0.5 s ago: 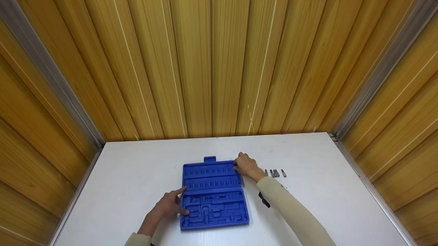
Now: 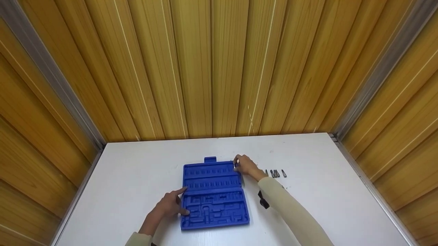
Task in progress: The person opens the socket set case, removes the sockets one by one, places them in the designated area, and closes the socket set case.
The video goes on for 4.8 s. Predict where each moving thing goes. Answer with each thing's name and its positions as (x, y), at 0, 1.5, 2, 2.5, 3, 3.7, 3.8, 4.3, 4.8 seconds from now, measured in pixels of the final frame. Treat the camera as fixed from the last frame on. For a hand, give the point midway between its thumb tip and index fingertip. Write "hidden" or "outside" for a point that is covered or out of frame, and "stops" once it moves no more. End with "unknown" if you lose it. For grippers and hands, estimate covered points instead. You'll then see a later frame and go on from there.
small metal bit socket: (237, 163) (261, 162) (279, 165) (291, 170) stops
left hand: (191, 202) (190, 203) (190, 202) (190, 202) (190, 203) (190, 203) (190, 203) (189, 199) (186, 184)
right hand: (238, 169) (262, 163) (280, 168) (293, 172) (293, 175) (292, 170) (288, 170) (260, 171) (246, 176)

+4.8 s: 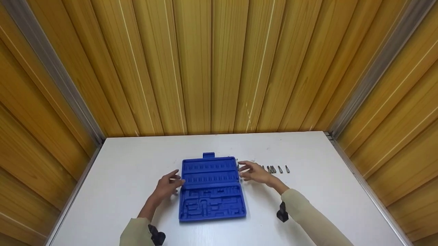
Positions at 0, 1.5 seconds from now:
left hand: (184, 178) (179, 168)
right hand: (243, 171) (237, 160)

